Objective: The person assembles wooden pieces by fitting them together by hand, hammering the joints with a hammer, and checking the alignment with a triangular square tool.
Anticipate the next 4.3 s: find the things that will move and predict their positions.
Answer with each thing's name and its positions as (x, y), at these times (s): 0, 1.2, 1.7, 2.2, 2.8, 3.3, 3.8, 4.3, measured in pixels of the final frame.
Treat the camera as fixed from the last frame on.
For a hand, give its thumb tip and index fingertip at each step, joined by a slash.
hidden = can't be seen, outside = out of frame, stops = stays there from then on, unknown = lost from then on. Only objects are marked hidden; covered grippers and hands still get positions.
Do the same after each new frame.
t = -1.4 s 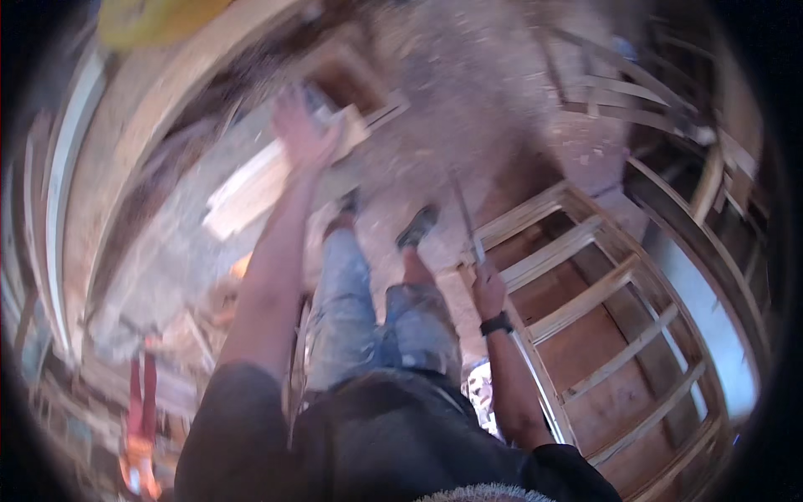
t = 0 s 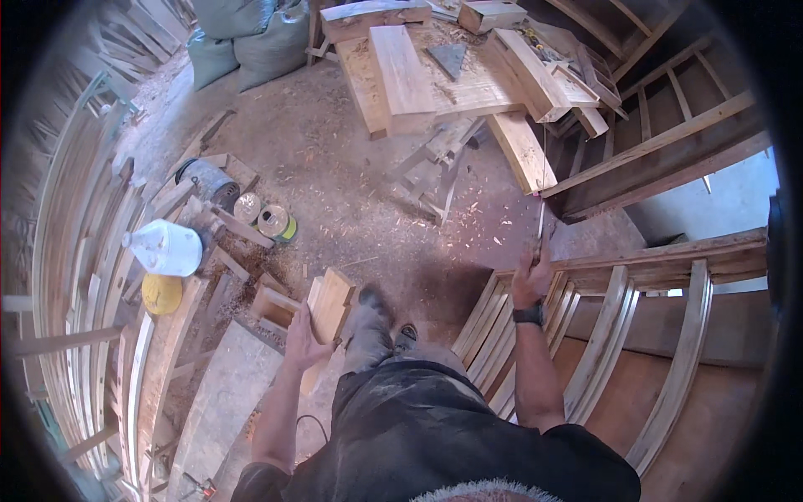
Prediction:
wooden rail with tenons on both ends: (322, 324) (440, 43) (442, 53) (428, 58) (465, 55) (469, 58) (463, 60) (457, 58)
hand saw: (542, 207) (544, 42) stops
thick mortised wooden block: (400, 75) (400, 75) (400, 75) (400, 75) (400, 75) (399, 76) (388, 90) (382, 94)
left hand: (333, 338)/(302, 294) (434, 69)/(437, 18) (463, 77)/(461, 41) (477, 75)/(471, 45) (432, 67)/(411, 35) (419, 73)/(387, 39) (401, 77)/(360, 49) (394, 74)/(351, 52)
right hand: (525, 242)/(541, 228) (552, 65)/(554, 59) (494, 69)/(486, 26) (490, 77)/(472, 37) (517, 76)/(497, 47) (527, 77)/(510, 49) (519, 77)/(504, 50) (519, 71)/(501, 43)

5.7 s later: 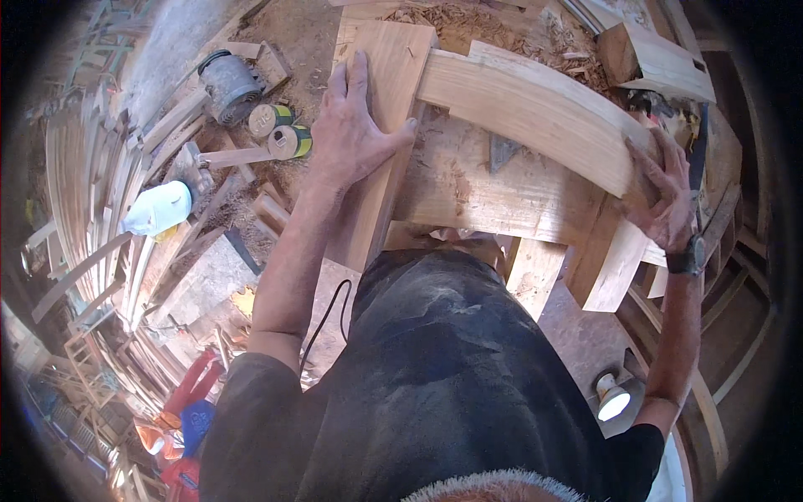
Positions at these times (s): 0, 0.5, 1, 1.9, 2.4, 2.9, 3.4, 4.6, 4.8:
wooden rail with tenons on both ends: (540, 110) (541, 113) (548, 116) (544, 111) (554, 116) (554, 116) (557, 117) (546, 106) (561, 119)
metal triangular square: (503, 151) (503, 151) (503, 151) (503, 151) (503, 151) (498, 144) (525, 154) (567, 160) (503, 123)
left hand: (405, 122)/(351, 50) (418, 132)/(365, 55) (421, 128)/(367, 53) (430, 124)/(399, 55) (498, 208)/(494, 155) (468, 119)/(477, 119) (483, 106)/(482, 101) (439, 96)/(477, 95) (436, 94)/(474, 95)
right hand: (625, 198)/(631, 136) (625, 197)/(623, 134) (625, 194)/(625, 137) (603, 180)/(626, 119) (521, 170)/(523, 152) (519, 141)/(538, 140) (527, 180)/(536, 161) (621, 259)/(623, 232) (552, 187)/(559, 160)

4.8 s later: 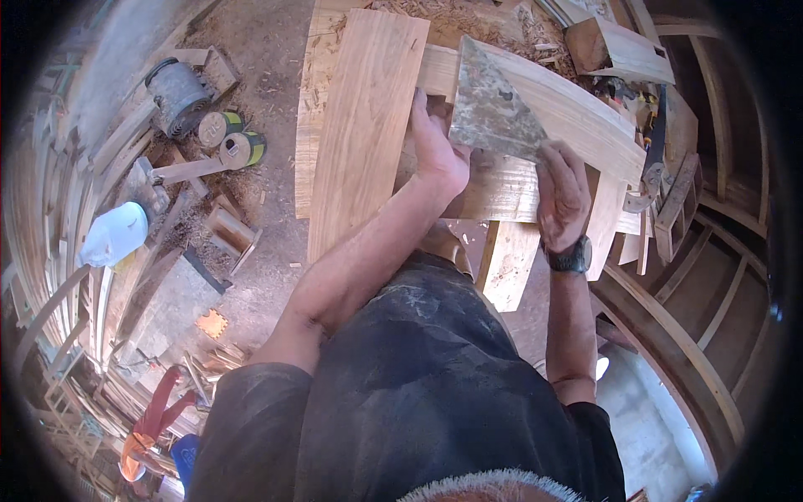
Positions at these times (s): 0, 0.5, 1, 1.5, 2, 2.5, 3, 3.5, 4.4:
wooden rail with tenons on both ends: (542, 105) (536, 95) (538, 90) (537, 88) (537, 85) (535, 82) (540, 84) (540, 104) (526, 100)
metal triangular square: (489, 110) (477, 93) (489, 80) (485, 77) (485, 76) (484, 76) (501, 73) (527, 67) (493, 69)
left hand: (415, 84)/(448, 85) (433, 83)/(459, 79) (447, 87)/(470, 81) (477, 98)/(475, 86) (477, 96)/(479, 87) (473, 96)/(479, 90) (448, 85)/(472, 83) (423, 80)/(466, 78) (420, 80)/(460, 77)
right hand: (536, 169)/(542, 144) (507, 149)/(509, 124) (511, 136)/(512, 113) (510, 137)/(514, 111) (507, 135)/(513, 114) (506, 133)/(515, 113) (522, 127)/(534, 105) (579, 47)/(573, 40) (534, 50)/(526, 32)

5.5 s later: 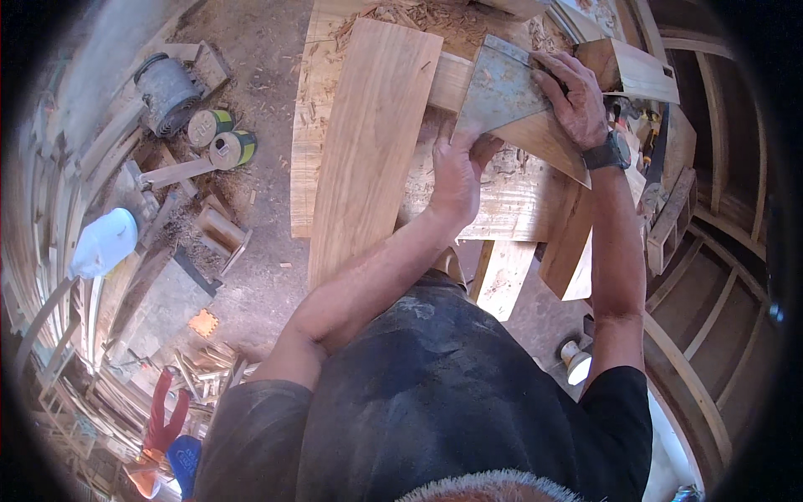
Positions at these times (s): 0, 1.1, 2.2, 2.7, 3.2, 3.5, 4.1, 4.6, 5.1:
wooden rail with tenons on both ends: (537, 131) (531, 133) (530, 133) (537, 116) (534, 119) (522, 115) (505, 120) stops
thick mortised wooden block: (371, 144) (371, 144) (371, 144) (371, 144) (371, 144) (371, 144) (371, 144) (356, 160) (349, 159)
metal triangular square: (498, 90) (498, 95) (494, 93) (644, 90) (650, 138) (650, 165) stops
left hand: (466, 117)/(480, 106) (478, 123)/(479, 110) (483, 123)/(485, 111) (449, 106)/(468, 102) (452, 107)/(461, 101) (456, 109)/(466, 103) (406, 130)/(348, 52) (391, 133)/(333, 48) (380, 132)/(329, 47)
right hand: (538, 73)/(535, 48) (529, 69)/(532, 51) (527, 65)/(527, 47) (665, 114)/(671, 106) (629, 129)/(654, 114) (561, 168)/(580, 99) (564, 197)/(573, 128) (561, 199)/(571, 132) (569, 196)/(572, 125)

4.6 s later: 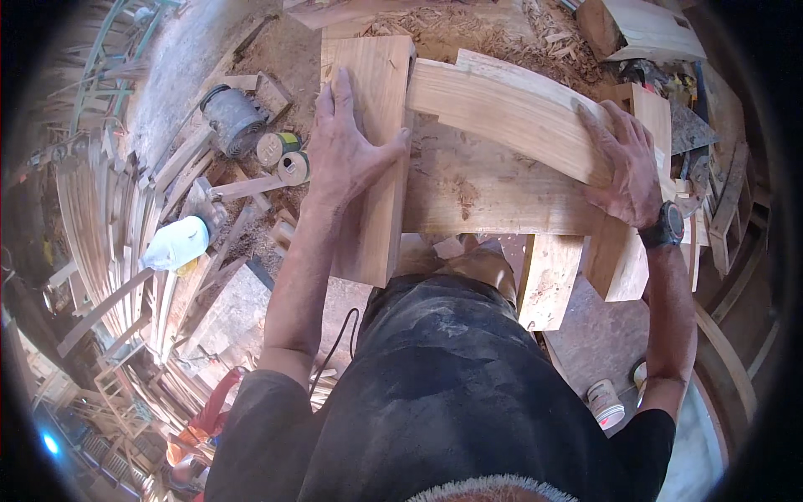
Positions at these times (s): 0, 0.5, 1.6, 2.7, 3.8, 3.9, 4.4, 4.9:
wooden rail with tenons on both ends: (517, 110) (516, 106) (504, 117) (493, 99) (547, 113) (550, 115) (545, 101) (548, 94)
thick mortised wooden block: (371, 161) (365, 160) (361, 156) (367, 160) (369, 121) stops
thick mortised wooden block: (632, 201) (632, 201) (632, 201) (632, 201) (638, 197) (638, 198) (643, 189) (646, 190)
left hand: (402, 133)/(336, 68) (391, 134)/(334, 69) (389, 131)/(331, 68) (400, 135)/(343, 69) (553, 152)/(596, 78) (550, 152)/(590, 80) (542, 136)/(584, 66) (537, 128)/(578, 57)
right hand: (594, 183)/(583, 103) (601, 178)/(584, 95) (572, 206)/(571, 130) (567, 160)/(543, 86) (610, 207)/(665, 180) (609, 209)/(661, 182) (611, 210)/(662, 185) (615, 210)/(665, 187)

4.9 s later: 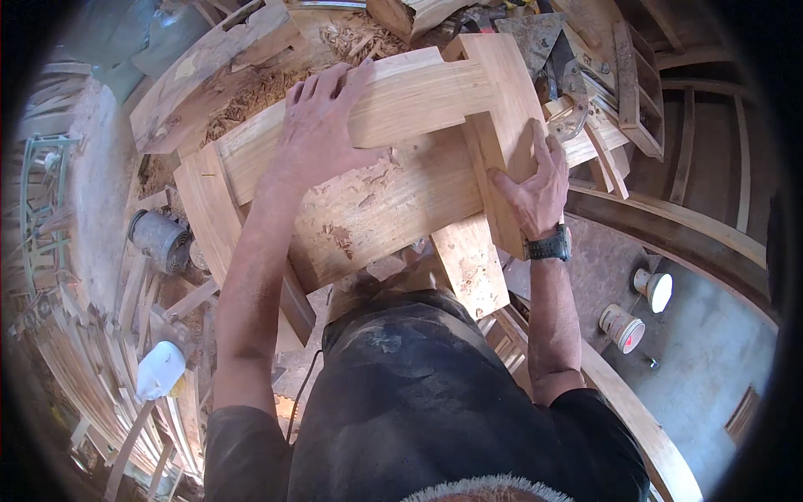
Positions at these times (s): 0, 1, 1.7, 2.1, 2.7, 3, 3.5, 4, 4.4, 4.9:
wooden rail with tenons on both ends: (361, 110) (349, 110) (346, 112) (344, 113) (346, 117) (344, 118) (344, 114) (342, 116) (344, 118) (337, 117)
thick mortised wooden block: (507, 138) (502, 134) (501, 138) (504, 139) (505, 138) (506, 139) (506, 136) (506, 139) (498, 141) (488, 149)
left hand: (371, 145)/(370, 58) (366, 136)/(356, 58) (366, 137)/(361, 56) (367, 139)/(360, 58) (364, 139)/(362, 64) (364, 139)/(362, 61) (364, 137)/(363, 60) (366, 136)/(362, 60) (367, 139)/(365, 61) (277, 128)/(233, 82)
right hand: (495, 171)/(537, 118) (493, 172)/(534, 116) (492, 176)/(531, 119) (491, 175)/(530, 118) (492, 176)/(532, 119) (492, 176)/(532, 122) (490, 176)/(530, 122) (490, 178)/(529, 121) (487, 186)/(520, 124) (511, 117)/(542, 86)

